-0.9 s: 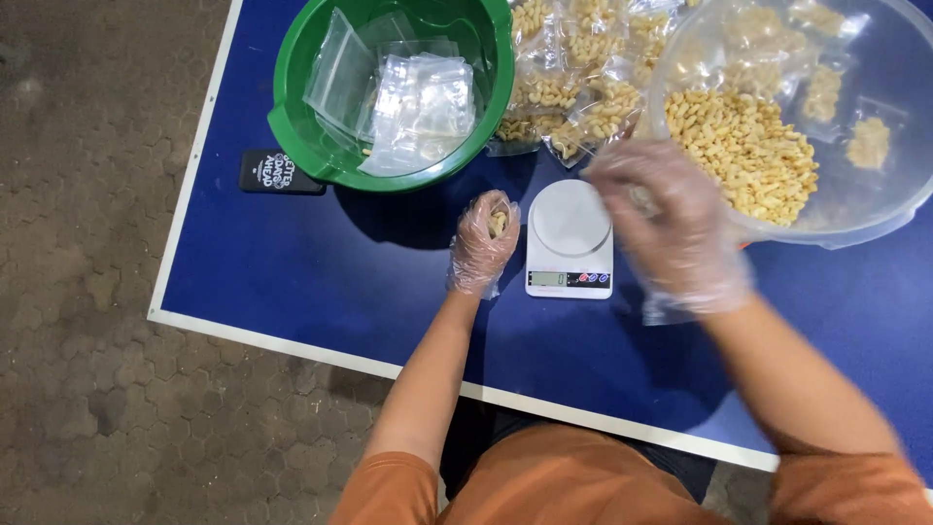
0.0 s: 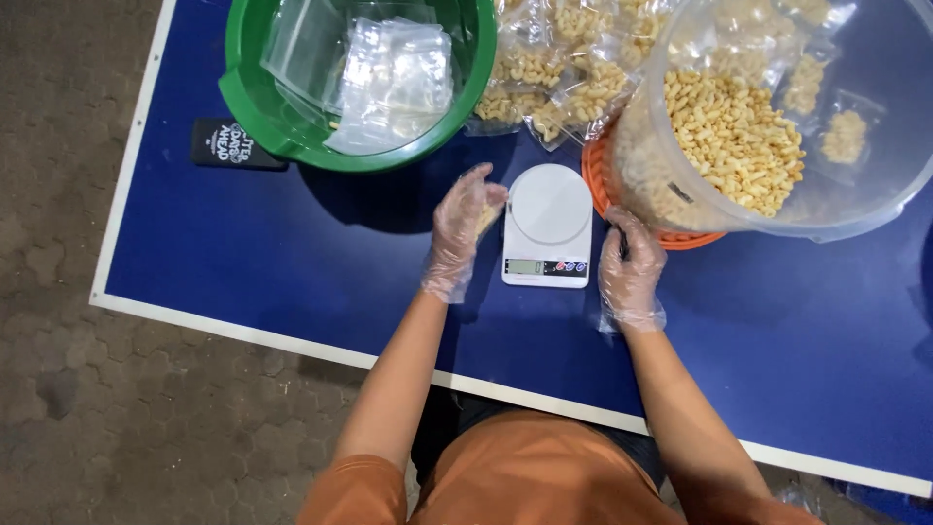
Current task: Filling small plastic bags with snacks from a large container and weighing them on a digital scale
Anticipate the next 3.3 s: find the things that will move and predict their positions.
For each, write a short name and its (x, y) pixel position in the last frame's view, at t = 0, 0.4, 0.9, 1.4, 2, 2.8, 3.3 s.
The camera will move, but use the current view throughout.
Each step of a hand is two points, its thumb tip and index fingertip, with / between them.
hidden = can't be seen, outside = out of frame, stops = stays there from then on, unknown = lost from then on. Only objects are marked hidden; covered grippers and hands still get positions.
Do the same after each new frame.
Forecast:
small clear plastic bag of snacks: (485, 219) (515, 235) (530, 217) (524, 221) (526, 219) (526, 219) (539, 218)
left hand: (482, 189)/(486, 167) (519, 189)/(539, 181) (532, 174)/(518, 165) (519, 167)/(496, 150) (447, 233)/(448, 225) (501, 201)/(493, 196) (525, 194)/(515, 190)
right hand: (615, 228)/(608, 213) (619, 207)/(611, 195) (583, 196)/(578, 182) (582, 193)/(574, 182) (596, 189)/(582, 188) (581, 199)/(569, 190) (608, 220)/(593, 174)

